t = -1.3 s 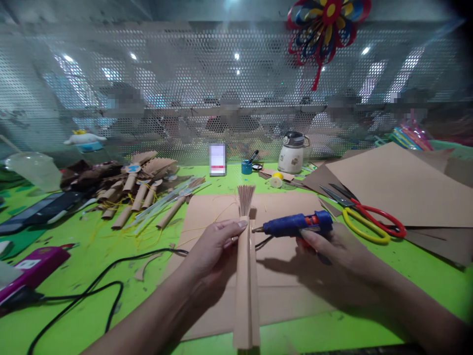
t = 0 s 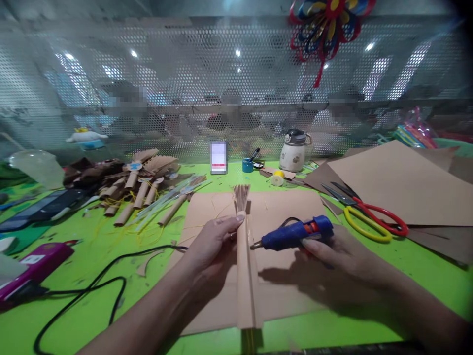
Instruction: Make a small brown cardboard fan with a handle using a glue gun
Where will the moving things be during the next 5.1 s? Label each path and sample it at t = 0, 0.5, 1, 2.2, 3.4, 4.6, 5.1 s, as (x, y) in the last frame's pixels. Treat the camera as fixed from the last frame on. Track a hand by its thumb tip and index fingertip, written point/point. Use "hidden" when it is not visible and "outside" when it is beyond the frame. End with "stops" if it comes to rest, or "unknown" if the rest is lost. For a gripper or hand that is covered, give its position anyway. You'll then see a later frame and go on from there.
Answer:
blue hot glue gun: (296, 234) (296, 233) (296, 232) (298, 228) (302, 226) (304, 227) (301, 229)
left hand: (247, 221)/(252, 220) (249, 219)/(254, 221) (253, 221)/(253, 224) (254, 225)/(261, 224) (252, 224)/(260, 223) (253, 226)/(260, 225) (254, 225)/(259, 230)
right hand: (302, 242)/(307, 257) (302, 242)/(308, 256) (302, 243)/(307, 255) (304, 236)/(309, 254) (308, 235)/(313, 251) (308, 239)/(314, 249) (305, 243)/(308, 250)

